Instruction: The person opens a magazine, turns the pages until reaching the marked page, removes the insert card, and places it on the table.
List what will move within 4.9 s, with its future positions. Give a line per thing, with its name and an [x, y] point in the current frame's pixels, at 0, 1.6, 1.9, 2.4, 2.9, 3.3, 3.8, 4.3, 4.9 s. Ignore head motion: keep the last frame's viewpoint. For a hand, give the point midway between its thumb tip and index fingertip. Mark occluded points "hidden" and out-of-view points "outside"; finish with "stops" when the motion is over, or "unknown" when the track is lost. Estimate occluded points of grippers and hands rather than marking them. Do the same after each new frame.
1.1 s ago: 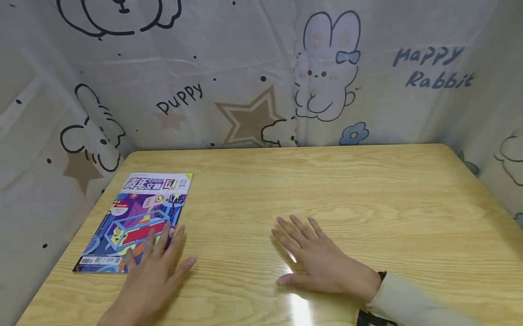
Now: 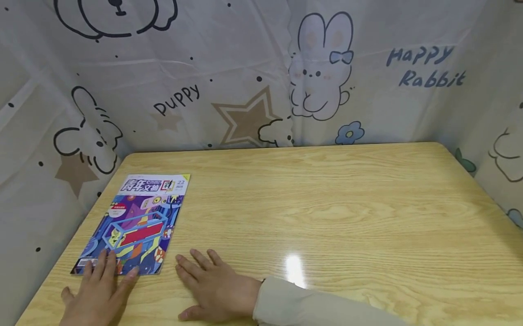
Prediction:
magazine with colorful purple cover: [135, 223] [136, 222] [139, 223] [152, 224] [177, 224] [194, 223] [203, 223] [209, 222] [213, 223]
left hand: [130, 258] [100, 268] [103, 268] [121, 269] [148, 275] [165, 278] [177, 282] [184, 284] [189, 285]
right hand: [179, 286] [152, 291] [154, 292] [172, 291] [208, 293] [226, 293] [237, 291] [245, 289] [250, 289]

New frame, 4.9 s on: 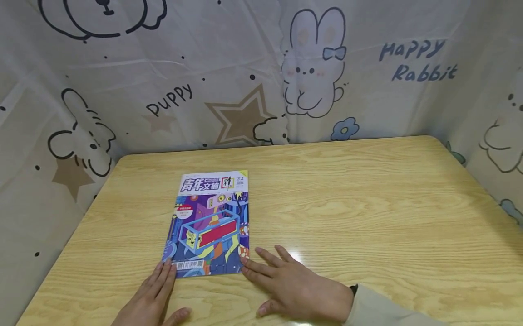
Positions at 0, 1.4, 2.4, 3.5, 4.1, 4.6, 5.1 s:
magazine with colorful purple cover: [209, 223] [250, 221] [290, 228] stops
left hand: [188, 285] [226, 286] [264, 296] [255, 195] [261, 189] stops
right hand: [248, 287] [294, 288] [341, 301] [305, 204] [301, 186] [300, 186] [302, 181]

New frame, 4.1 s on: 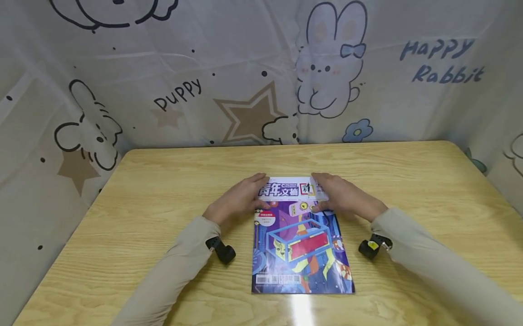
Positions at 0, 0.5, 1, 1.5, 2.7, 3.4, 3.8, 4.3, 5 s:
magazine with colorful purple cover: [297, 234] [298, 234] [297, 234] [298, 235] [299, 235] [299, 235] [298, 235] [288, 237] [272, 238]
left hand: [269, 191] [269, 191] [269, 191] [272, 190] [270, 184] [266, 185] [268, 190] [263, 200] [255, 209]

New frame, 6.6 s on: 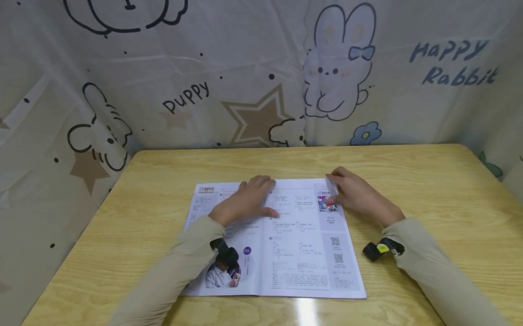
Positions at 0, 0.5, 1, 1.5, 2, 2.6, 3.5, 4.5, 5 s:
right hand: [324, 187] [325, 186] [329, 178] [328, 178] [327, 178] [330, 167] [330, 176] [331, 182] [331, 183]

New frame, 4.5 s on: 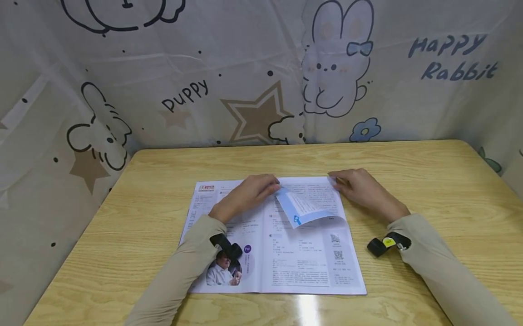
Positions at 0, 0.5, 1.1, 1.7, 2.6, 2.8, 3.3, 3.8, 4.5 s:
left hand: [280, 187] [281, 194] [281, 196] [284, 196] [278, 205] [277, 206] [275, 206] [271, 207] [267, 207]

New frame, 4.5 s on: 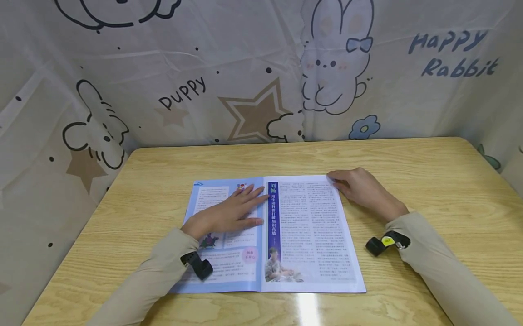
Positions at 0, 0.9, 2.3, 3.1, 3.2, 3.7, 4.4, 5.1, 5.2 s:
left hand: [266, 206] [265, 202] [278, 190] [281, 191] [280, 191] [280, 191] [282, 188] stops

